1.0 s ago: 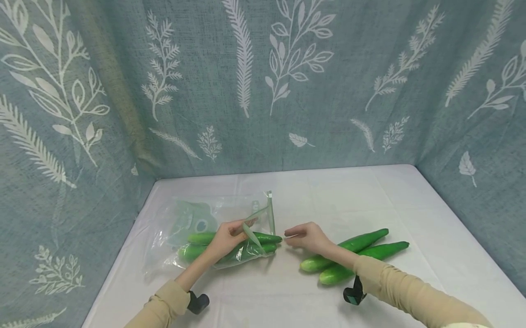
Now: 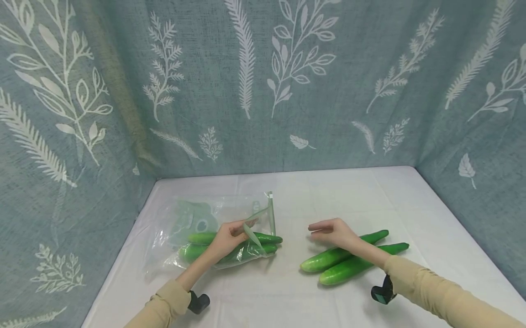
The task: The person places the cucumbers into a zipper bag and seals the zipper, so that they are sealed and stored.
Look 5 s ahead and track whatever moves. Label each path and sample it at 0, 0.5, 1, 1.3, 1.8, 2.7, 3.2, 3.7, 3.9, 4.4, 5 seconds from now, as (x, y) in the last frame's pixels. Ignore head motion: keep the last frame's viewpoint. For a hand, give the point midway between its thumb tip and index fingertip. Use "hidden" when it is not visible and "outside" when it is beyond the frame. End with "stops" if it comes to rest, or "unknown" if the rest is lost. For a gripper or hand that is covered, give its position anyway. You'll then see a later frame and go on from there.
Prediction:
green cucumber: (344, 251) (344, 251) (344, 251) (344, 251) (344, 251) (346, 250) (344, 251) (344, 250) (344, 250) (342, 247) (343, 218)
right hand: (299, 230) (319, 224) (347, 211) (356, 209) (364, 216) (366, 231) (366, 233) (367, 233) (366, 232) (368, 230) (374, 215)

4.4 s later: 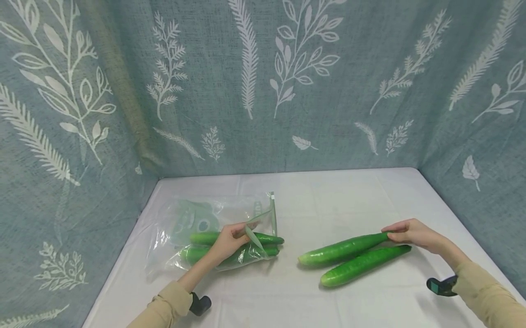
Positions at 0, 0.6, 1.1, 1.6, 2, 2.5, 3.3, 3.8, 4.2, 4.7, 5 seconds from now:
green cucumber: (344, 249) (345, 220) (343, 222) (339, 224) (334, 222) (323, 222) (306, 227) (296, 229) (288, 230) (278, 230) (271, 229)
right hand: (370, 231) (376, 217) (376, 218) (371, 218) (366, 218) (354, 216) (337, 220) (327, 221) (319, 222) (308, 224) (302, 224)

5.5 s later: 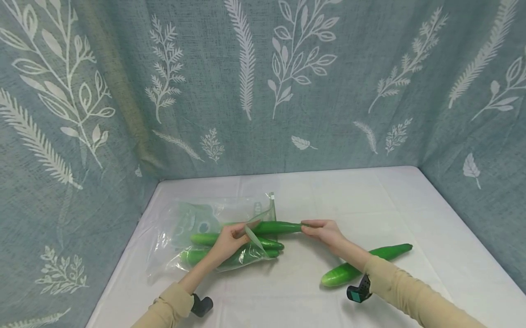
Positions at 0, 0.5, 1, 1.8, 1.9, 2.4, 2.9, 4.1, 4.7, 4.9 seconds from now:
green cucumber: (262, 228) (252, 227) (244, 228) (236, 228) stops
right hand: (291, 224) (282, 224) (273, 225) (262, 231) (263, 231) (262, 232) (262, 232) (265, 232) (284, 229) (293, 229)

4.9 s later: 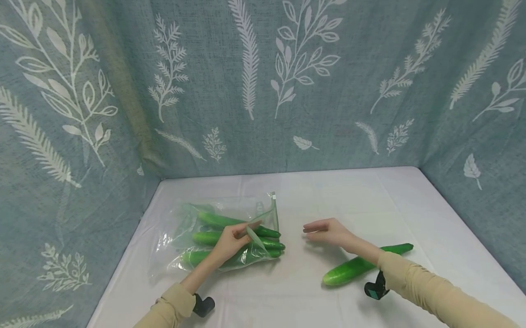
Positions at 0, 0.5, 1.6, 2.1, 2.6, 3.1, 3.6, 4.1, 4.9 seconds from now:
right hand: (294, 229) (326, 224) (392, 232) (390, 239) (387, 242) stops

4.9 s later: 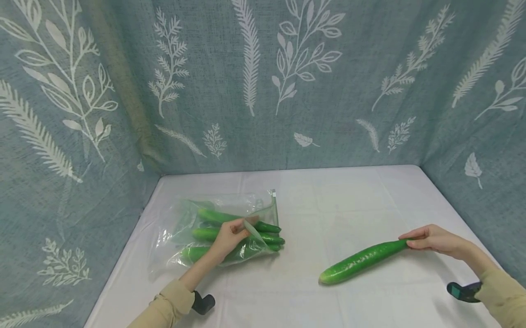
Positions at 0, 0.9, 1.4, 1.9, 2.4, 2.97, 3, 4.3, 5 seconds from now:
green cucumber: (364, 258) (362, 259) (358, 258) (347, 244) (336, 229) (326, 222) (325, 222) (295, 218) (274, 215)
right hand: (387, 240) (385, 242) (383, 240) (373, 234) (367, 228) (355, 223) (355, 222) (324, 217) (301, 215)

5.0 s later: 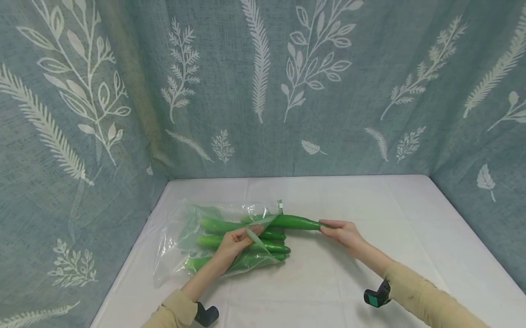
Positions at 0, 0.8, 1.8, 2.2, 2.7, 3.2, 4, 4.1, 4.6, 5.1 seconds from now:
clear zipper bag: (222, 238) (221, 238) (223, 238) (223, 238) (223, 238) (223, 238) (225, 239) (225, 239) (226, 239) (239, 238)
green cucumber: (243, 245) (243, 245) (243, 245) (243, 245) (243, 245) (243, 245) (243, 245) (243, 245) (243, 245) (257, 242)
green cucumber: (242, 229) (242, 229) (242, 229) (242, 229) (242, 229) (242, 229) (242, 229) (242, 229) (242, 229) (255, 228)
green cucumber: (280, 221) (261, 219) (242, 217) (240, 217) (242, 217) (246, 219) (246, 219) (246, 219) (246, 219) (250, 214)
green cucumber: (236, 261) (236, 261) (236, 261) (236, 261) (236, 261) (236, 261) (236, 261) (236, 261) (236, 261) (254, 259)
left hand: (250, 232) (250, 231) (250, 230) (250, 230) (250, 230) (250, 233) (258, 196) (262, 194) (272, 197) (257, 174)
right hand: (308, 222) (287, 220) (268, 221) (265, 222) (266, 222) (278, 225) (271, 277) (269, 279) (270, 283) (295, 264)

